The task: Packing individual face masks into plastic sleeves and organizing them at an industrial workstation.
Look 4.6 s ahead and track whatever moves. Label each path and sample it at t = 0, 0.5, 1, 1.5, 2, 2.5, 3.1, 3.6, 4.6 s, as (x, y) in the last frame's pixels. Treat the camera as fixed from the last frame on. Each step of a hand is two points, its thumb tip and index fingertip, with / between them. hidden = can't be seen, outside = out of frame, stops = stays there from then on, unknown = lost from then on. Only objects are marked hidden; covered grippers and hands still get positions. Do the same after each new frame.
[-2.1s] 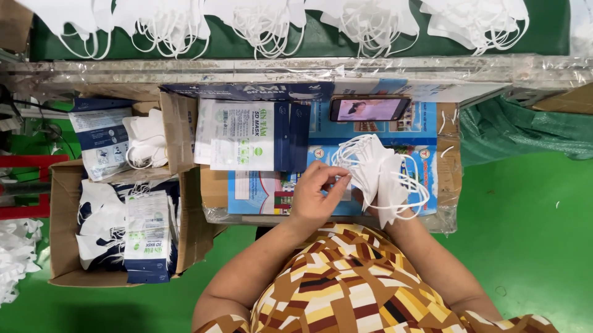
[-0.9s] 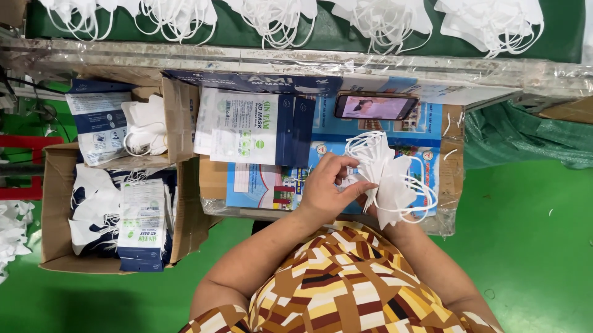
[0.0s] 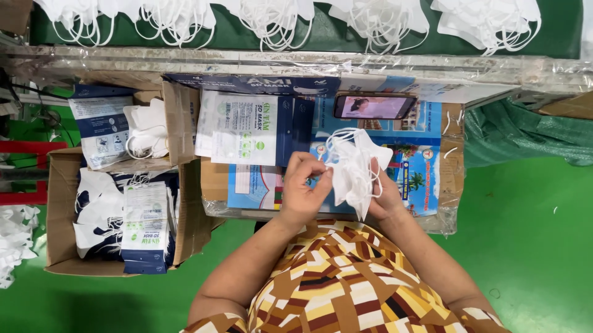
stack of white masks: (357, 171) (370, 164) (362, 176) (349, 178) (260, 162) (148, 117) (304, 197) (278, 185) hidden
single white mask: hidden (226, 206) (89, 202) (89, 202) (89, 202) (89, 202) (89, 202) hidden hidden
left hand: (331, 173)/(325, 173) (191, 214)/(190, 215) (125, 218)/(111, 212) (339, 190)/(344, 154) (229, 166)/(234, 155) (127, 99)/(127, 99) (270, 184)/(280, 165) (247, 176)/(255, 159) unknown
right hand: (375, 159)/(351, 156) (383, 158)/(375, 148) (366, 184)/(366, 173) (351, 188)/(350, 169) (352, 183)/(351, 152) (371, 172)/(367, 162) (311, 191)/(302, 166) (319, 195)/(310, 161) outside

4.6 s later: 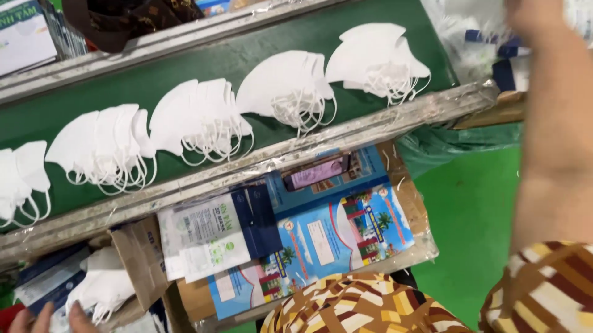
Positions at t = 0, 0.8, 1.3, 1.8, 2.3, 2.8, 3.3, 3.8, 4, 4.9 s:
stack of white masks: hidden (299, 260) (310, 250) (309, 249) (309, 248) (348, 214) (304, 264) (305, 252) (303, 258) hidden
white and navy plastic sleeve: (221, 233) (221, 233) (221, 233) (221, 233) (221, 233) (210, 247) (232, 247) (290, 280) (295, 289) (333, 255)
right hand: (499, 19)/(507, 14) (331, 270)/(337, 203) (318, 265)/(312, 240) (314, 263)/(307, 231) (310, 258)/(301, 244) (346, 216)/(344, 211) (313, 275)/(306, 252) (307, 275)/(299, 266) (305, 277)/(299, 266) (368, 225)/(364, 224)

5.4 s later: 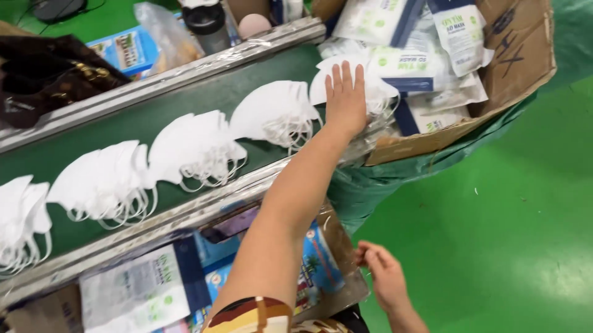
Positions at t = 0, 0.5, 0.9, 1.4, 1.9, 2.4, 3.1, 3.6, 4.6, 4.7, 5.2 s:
stack of white masks: (357, 85) (317, 116) (290, 266) (282, 279) (299, 255) (258, 292) hidden hidden hidden hidden hidden
stack of white masks: (276, 113) (276, 113) (276, 113) (276, 113) (276, 113) (276, 113) (276, 113) (276, 113) (278, 280) (268, 287) (257, 298)
white and navy plastic sleeve: (144, 291) (144, 291) (144, 291) (144, 291) (139, 318) (183, 304) (235, 332) (239, 330) (363, 112) stops
left hand: (361, 110)/(359, 66) (304, 138)/(308, 127) (249, 304)/(213, 261) (261, 315)/(257, 274) (197, 294)/(185, 282) (230, 318)/(221, 318) (240, 312)/(235, 310) (226, 307)/(226, 300) (248, 315)/(234, 272) (225, 330)/(200, 284) (235, 320)/(233, 288)
right hand: (369, 252)/(360, 246) (347, 255)/(338, 238) (297, 281)/(295, 262) (281, 297)/(272, 277) (300, 277)/(290, 263) (254, 300)/(251, 289) (261, 331)/(255, 319) (277, 303)/(271, 297) (289, 289)/(286, 267) (278, 303)/(274, 276) (263, 314)/(253, 297)

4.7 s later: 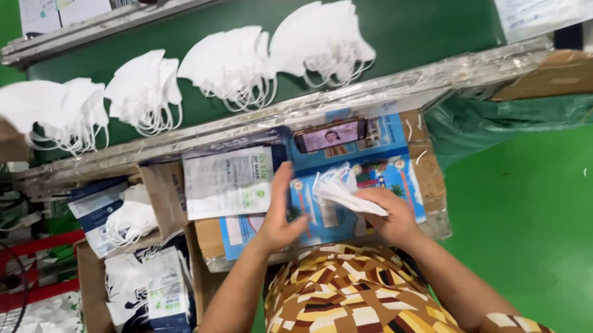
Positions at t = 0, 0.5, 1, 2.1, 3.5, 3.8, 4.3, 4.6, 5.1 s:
stack of white masks: (348, 194) (340, 200) (357, 182) (337, 197) hidden hidden hidden hidden hidden
stack of white masks: (322, 43) (322, 43) (322, 43) (322, 43) (322, 43) (408, 8) (385, 138) (333, 191) (347, 208)
white and navy plastic sleeve: (233, 181) (233, 181) (227, 186) (287, 190) (454, 82) (528, 7) stops
left hand: (310, 216)/(294, 169) (314, 212)/(319, 184) (275, 186)/(273, 178) (300, 207)/(296, 209) (320, 126)/(311, 101) (437, 43)/outside (355, 149)/(357, 121) (314, 207)/(301, 159) (290, 197)/(286, 172)
right hand: (356, 210)/(358, 185) (342, 215)/(335, 198) (366, 204)/(355, 187) (325, 198)/(328, 188) (452, 152)/(447, 146) (419, 162)/(414, 150) (404, 153)/(401, 129) (341, 206)/(344, 173) (354, 214)/(343, 202)

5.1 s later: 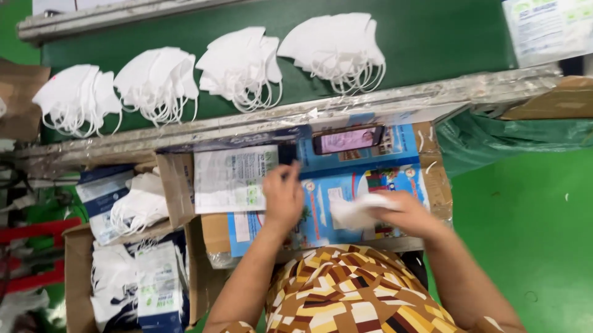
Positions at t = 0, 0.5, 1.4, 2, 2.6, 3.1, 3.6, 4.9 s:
stack of white masks: (363, 209) (352, 191) (347, 191) hidden hidden hidden hidden hidden
stack of white masks: (334, 50) (334, 50) (334, 50) (334, 50) (334, 50) (334, 50) (334, 50) (346, 198)
white and navy plastic sleeve: (241, 179) (244, 176) (299, 187) (333, 225) (344, 211) (356, 208) outside hidden
left hand: (308, 193)/(307, 168) (290, 176)/(285, 163) (335, 199)/(330, 197) (343, 204)/(340, 200) (333, 191)/(330, 191) (349, 196)/(348, 192) (416, 73)/(410, 28) (337, 210)/(348, 177)
right hand: (371, 215)/(361, 202) (365, 201)/(362, 180) (341, 200)/(340, 194) (347, 222)/(343, 216) (356, 202)/(349, 191) (362, 202)/(356, 194) (507, 154)/(503, 139) (342, 219)/(350, 187)

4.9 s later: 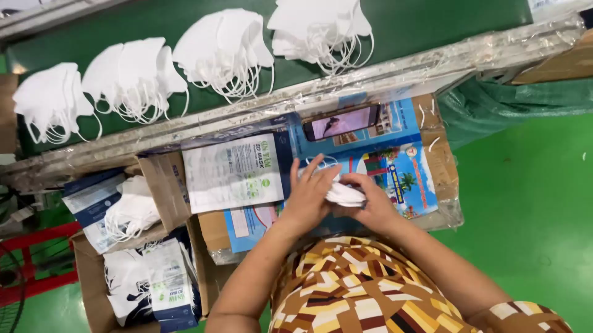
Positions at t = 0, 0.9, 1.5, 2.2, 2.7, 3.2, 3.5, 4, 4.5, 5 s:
stack of white masks: (321, 30) (321, 30) (321, 30) (321, 30) (321, 30) outside (426, 3) (327, 187) (342, 193) (368, 167)
white and navy plastic sleeve: (238, 172) (232, 171) (292, 189) (321, 212) (357, 157) (538, 10) stops
left hand: (333, 204)/(340, 170) (283, 165)/(278, 165) (316, 190)/(309, 179) (314, 190)/(311, 184) (303, 151)/(296, 133) (448, 11)/outside (405, 25)/outside (305, 212)/(292, 167) (327, 203)/(330, 173) (280, 174)/(275, 157)
right hand: (337, 214)/(343, 180) (361, 208)/(349, 192) (333, 211)/(326, 203) (337, 204)/(333, 191) (419, 170)/(412, 169) (379, 183)/(374, 174) (392, 179)/(387, 166) (348, 200)/(343, 177) (345, 206)/(338, 193) (376, 186)/(367, 167)

